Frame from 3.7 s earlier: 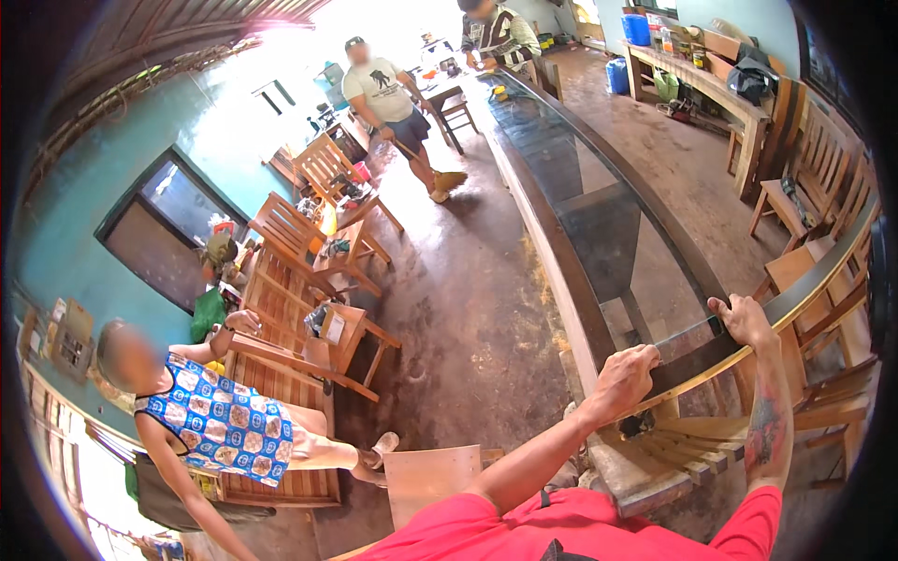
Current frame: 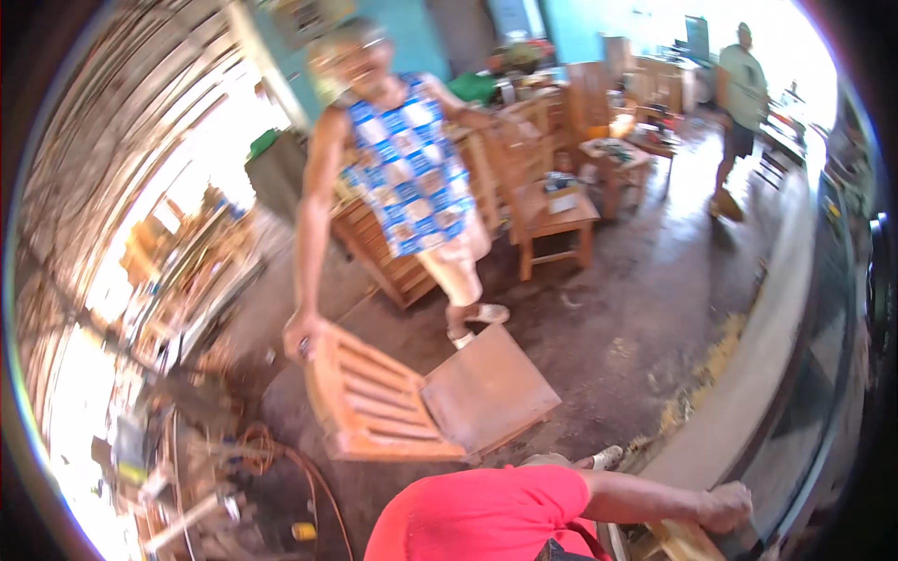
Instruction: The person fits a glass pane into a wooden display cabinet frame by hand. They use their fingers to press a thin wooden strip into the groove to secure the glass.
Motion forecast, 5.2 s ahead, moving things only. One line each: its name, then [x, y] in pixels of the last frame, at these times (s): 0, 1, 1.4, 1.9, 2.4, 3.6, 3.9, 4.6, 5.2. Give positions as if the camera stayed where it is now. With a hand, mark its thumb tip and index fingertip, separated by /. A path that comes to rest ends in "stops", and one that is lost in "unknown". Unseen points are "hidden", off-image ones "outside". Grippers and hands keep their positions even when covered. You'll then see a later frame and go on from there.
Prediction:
left hand: [727, 520]/[727, 519] [735, 530]/[738, 530] [742, 541]/[746, 541] [740, 545]/[745, 543] [734, 541]/[739, 540] [743, 551]/[745, 549] [744, 553]/[747, 552] [748, 547]/[746, 549] [751, 543]/[749, 546]
right hand: [784, 527]/[768, 547] [776, 528]/[767, 537] [777, 526]/[753, 554] [779, 529]/[755, 555] [781, 530]/[754, 555] [780, 534]/[760, 549] [777, 539]/[756, 555] stops

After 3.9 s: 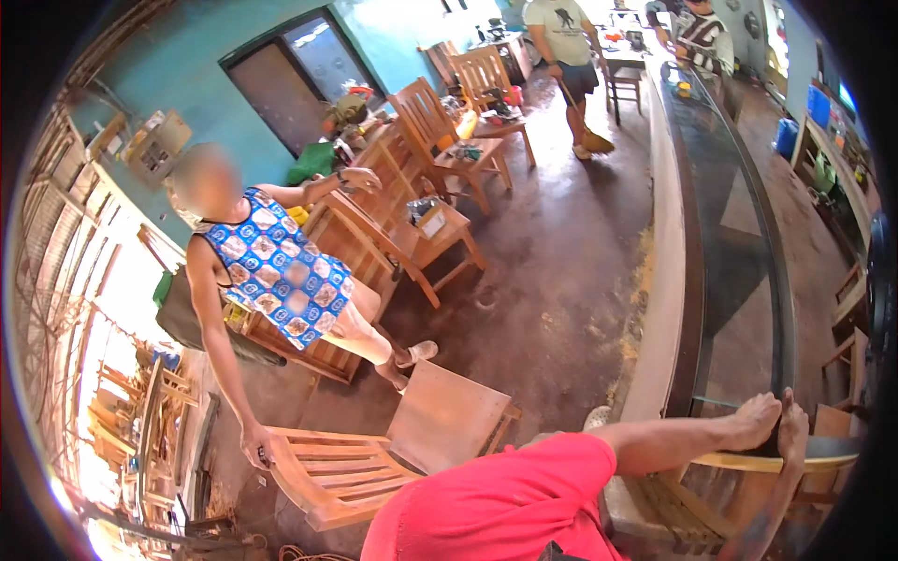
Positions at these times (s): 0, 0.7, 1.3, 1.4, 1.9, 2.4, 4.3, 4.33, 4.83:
small folded piece of sandpaper: hidden [766, 417] [767, 412] [766, 412] [765, 411] hidden [713, 404] [710, 404] [693, 404]
left hand: [762, 422]/[765, 419] [759, 417]/[759, 419] [760, 413]/[760, 415] [757, 413]/[757, 416] [759, 413]/[758, 412] [762, 414]/[760, 414] [689, 403]/[701, 402] [687, 403]/[701, 401] [686, 373]/[692, 360]
right hand: [789, 389]/[781, 412] [784, 385]/[777, 421] [782, 377]/[772, 420] [781, 379]/[772, 421] [780, 381]/[776, 415] [781, 382]/[774, 417] [738, 405]/[747, 396] [715, 415]/[722, 407] [702, 412]/[702, 412]

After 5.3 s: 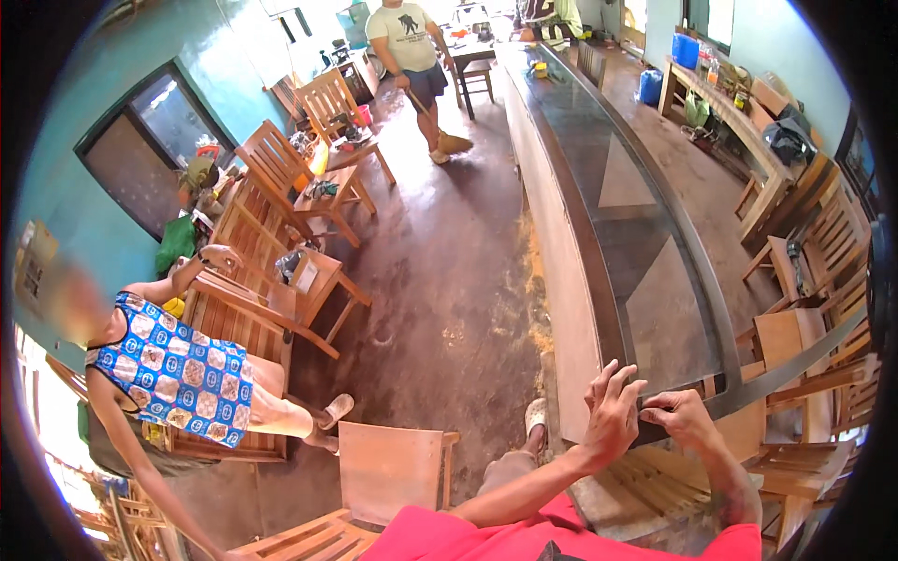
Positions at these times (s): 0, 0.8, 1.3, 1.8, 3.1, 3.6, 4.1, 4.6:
small folded piece of sandpaper: [641, 407] [642, 406] [642, 405] [628, 417] [630, 417] [621, 405] hidden hidden
left hand: [633, 397]/[642, 382] [634, 396]/[637, 368] [625, 396]/[636, 375] [604, 399]/[624, 376] [607, 398]/[623, 382] [602, 398]/[621, 379] [600, 396]/[621, 378] [604, 394]/[615, 374]
right hand: [645, 415]/[645, 410] [655, 401]/[651, 403] [653, 408]/[650, 407] [637, 417]/[630, 412] [642, 425]/[635, 419] [632, 418]/[626, 414] [643, 416]/[638, 412] [625, 414]/[623, 409]

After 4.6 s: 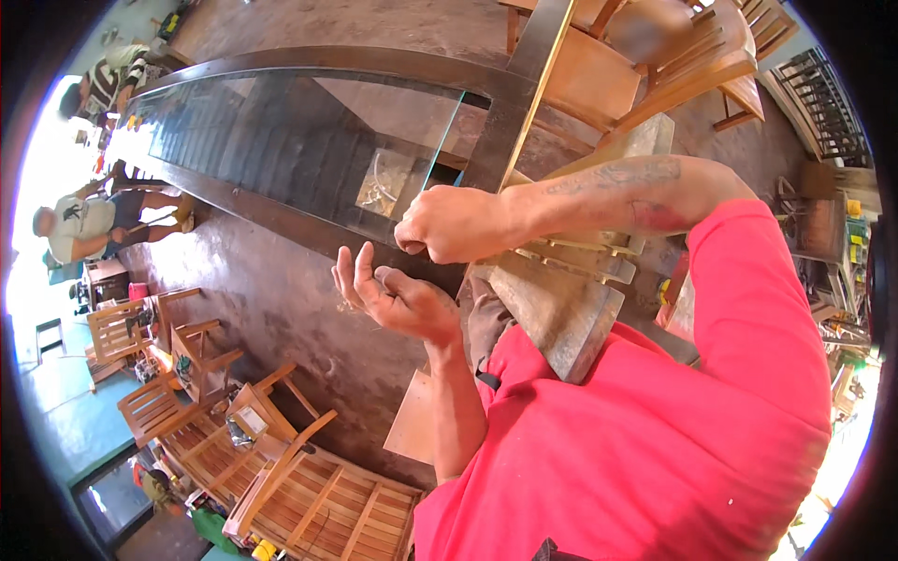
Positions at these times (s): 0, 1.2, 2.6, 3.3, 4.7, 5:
small folded piece of sandpaper: hidden hidden [399, 229] [404, 228] [439, 205] [594, 99]
left hand: [384, 273]/[369, 248] [385, 270]/[370, 240] [372, 281]/[352, 253] [375, 287]/[350, 262] [367, 350]/[358, 339] [369, 355]/[362, 347]
right hand: [432, 248]/[427, 247] [431, 237]/[421, 243] [419, 234]/[412, 236] [425, 230]/[417, 232] [472, 188]/[434, 197] [609, 85]/[601, 80]

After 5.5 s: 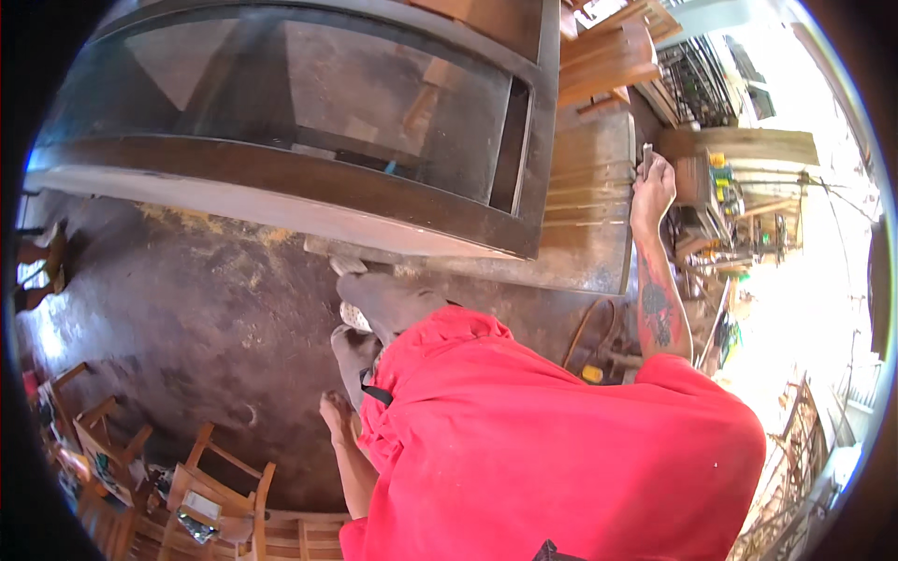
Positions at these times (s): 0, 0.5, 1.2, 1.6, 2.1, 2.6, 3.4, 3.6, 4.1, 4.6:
small folded piece of sandpaper: [647, 154] [646, 180] [645, 191] [640, 187] [631, 174] [627, 168] [638, 185] [637, 184] [646, 192] [638, 199]
left hand: [336, 394]/[336, 392] [325, 366]/[329, 364] [293, 356]/[295, 356] [303, 345]/[306, 344] [385, 332]/[388, 320] outside unknown
right hand: [660, 159]/[645, 156] [663, 176]/[651, 175] [662, 183]/[653, 187] [655, 177]/[649, 181] [649, 164]/[645, 166] [643, 157]/[639, 159] [653, 171]/[643, 170] [651, 172]/[640, 172] [663, 178]/[651, 182] [656, 190]/[645, 191]

